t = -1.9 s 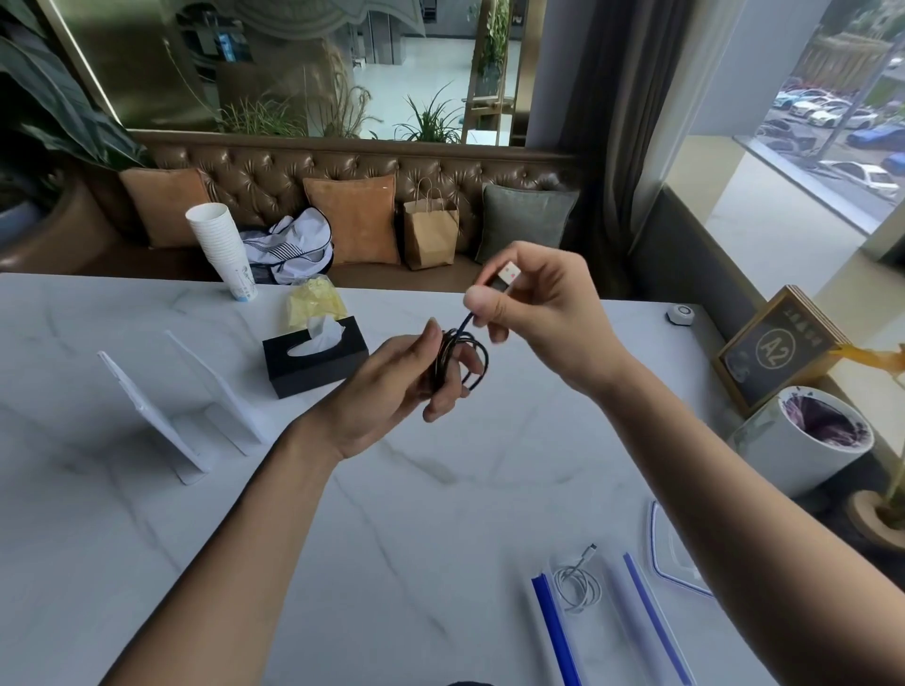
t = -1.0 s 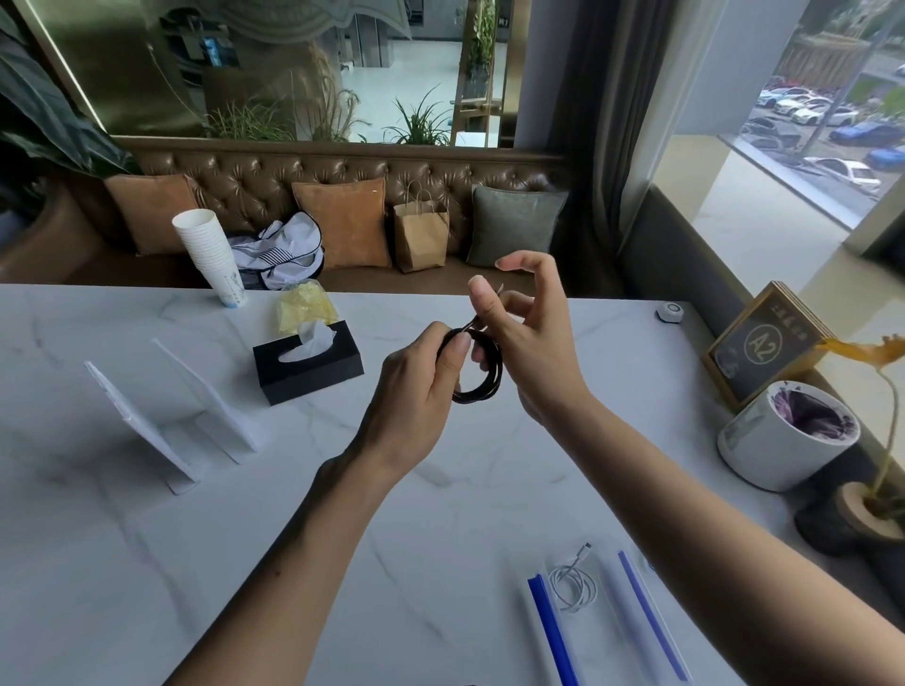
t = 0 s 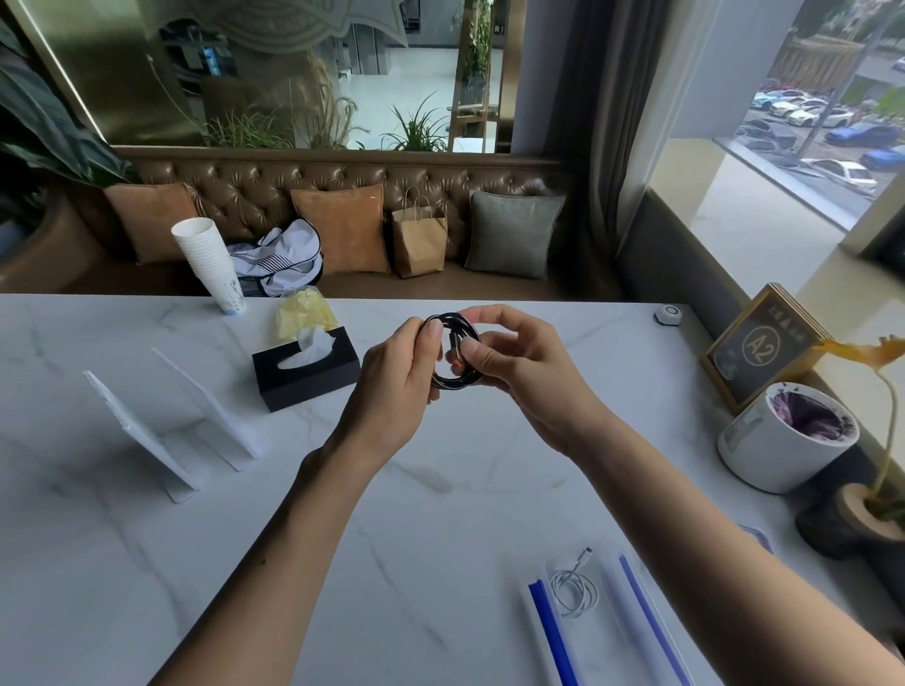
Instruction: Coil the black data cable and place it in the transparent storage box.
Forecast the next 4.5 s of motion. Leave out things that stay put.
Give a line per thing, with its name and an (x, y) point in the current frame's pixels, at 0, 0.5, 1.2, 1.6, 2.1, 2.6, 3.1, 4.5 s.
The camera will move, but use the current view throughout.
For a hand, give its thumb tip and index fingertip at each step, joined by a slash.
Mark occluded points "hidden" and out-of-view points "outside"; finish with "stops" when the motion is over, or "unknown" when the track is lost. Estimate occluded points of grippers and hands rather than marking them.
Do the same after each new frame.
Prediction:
black data cable: (452, 351) (465, 344) (477, 358) (478, 365) (472, 366) (499, 377) (567, 491) (607, 648)
left hand: (431, 321)/(435, 360) (443, 317)/(438, 359) (459, 333)/(436, 369) (461, 343)/(440, 376) (454, 339)/(434, 377) (486, 350)/(483, 390) (559, 468)/(558, 471) (614, 648)/(624, 654)
right hand: (463, 348)/(452, 324) (467, 335)/(456, 315) (520, 311)/(504, 331) (512, 318)/(501, 336) (520, 318)/(504, 335) (534, 353)/(517, 359) (596, 481)/(584, 478) (641, 641)/(643, 647)

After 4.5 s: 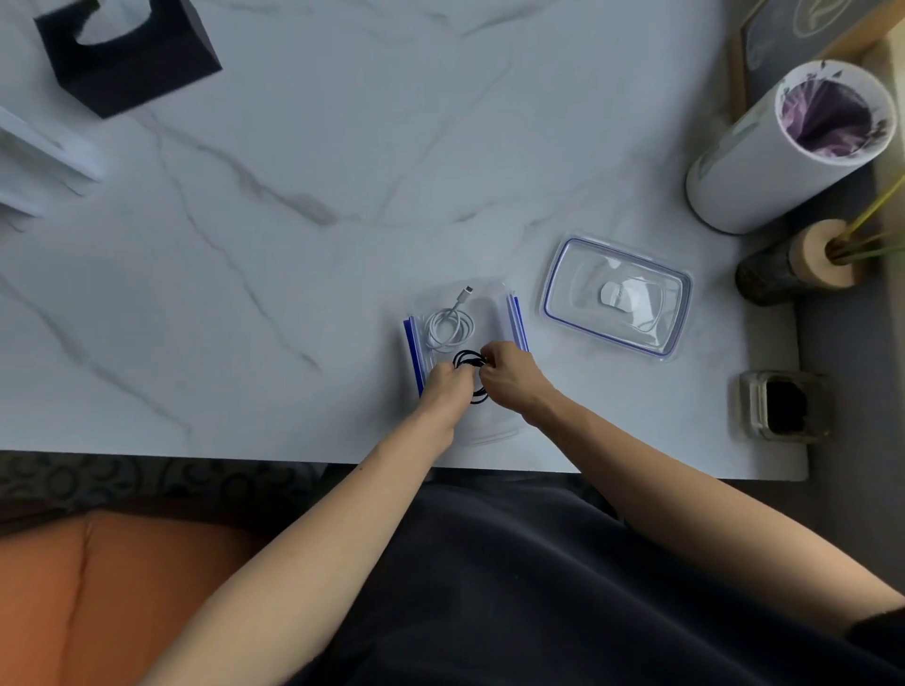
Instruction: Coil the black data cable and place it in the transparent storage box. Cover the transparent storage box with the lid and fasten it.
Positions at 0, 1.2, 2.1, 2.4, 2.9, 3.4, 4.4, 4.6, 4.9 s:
clear box lid with blue rim: (615, 296) (625, 288) (668, 227) (582, 271) (480, 351) (473, 361) stops
left hand: (466, 378)/(470, 384) (573, 263)/(549, 259) (588, 148)/(576, 201) (500, 250)/(506, 229) (451, 322)/(425, 309) (439, 340)/(400, 317) (436, 341)/(402, 313) (441, 341)/(394, 326) (439, 341)/(415, 350)
right hand: (496, 373)/(492, 379) (667, 291)/(682, 278) (723, 229)/(710, 222) (626, 283)/(613, 286) (532, 339)/(532, 328) (521, 350)/(528, 346) (510, 357)/(526, 333) (511, 357)/(527, 339) (514, 353)/(520, 349)

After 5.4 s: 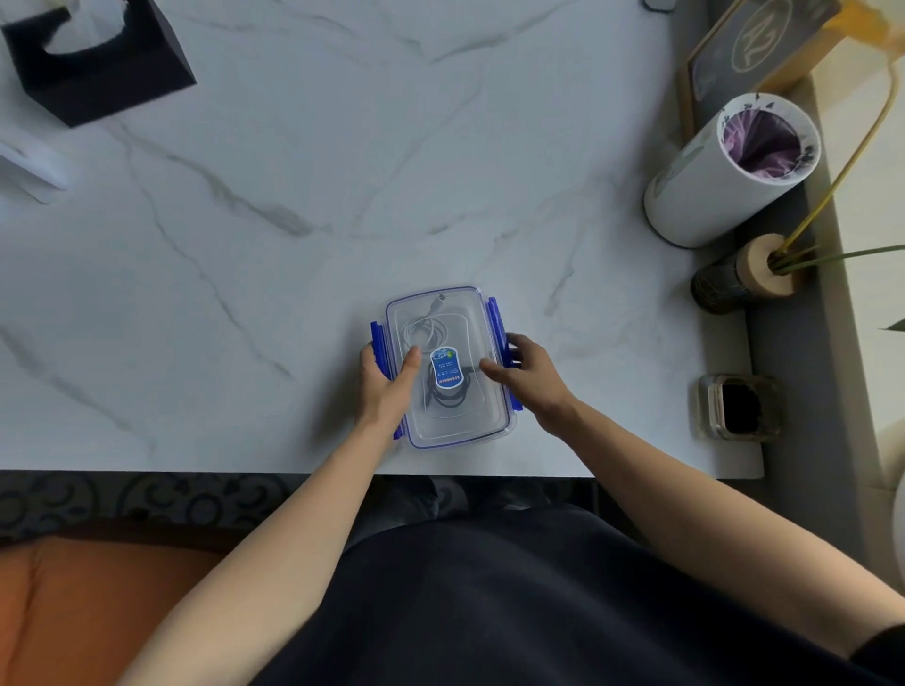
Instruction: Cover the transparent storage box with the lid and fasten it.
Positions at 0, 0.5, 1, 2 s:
left hand: (417, 353)/(391, 344) (419, 368)/(387, 346) (402, 355)/(373, 324) (405, 346)/(389, 347)
right hand: (482, 361)/(499, 339) (490, 364)/(499, 334) (484, 352)/(493, 315) (482, 349)/(494, 344)

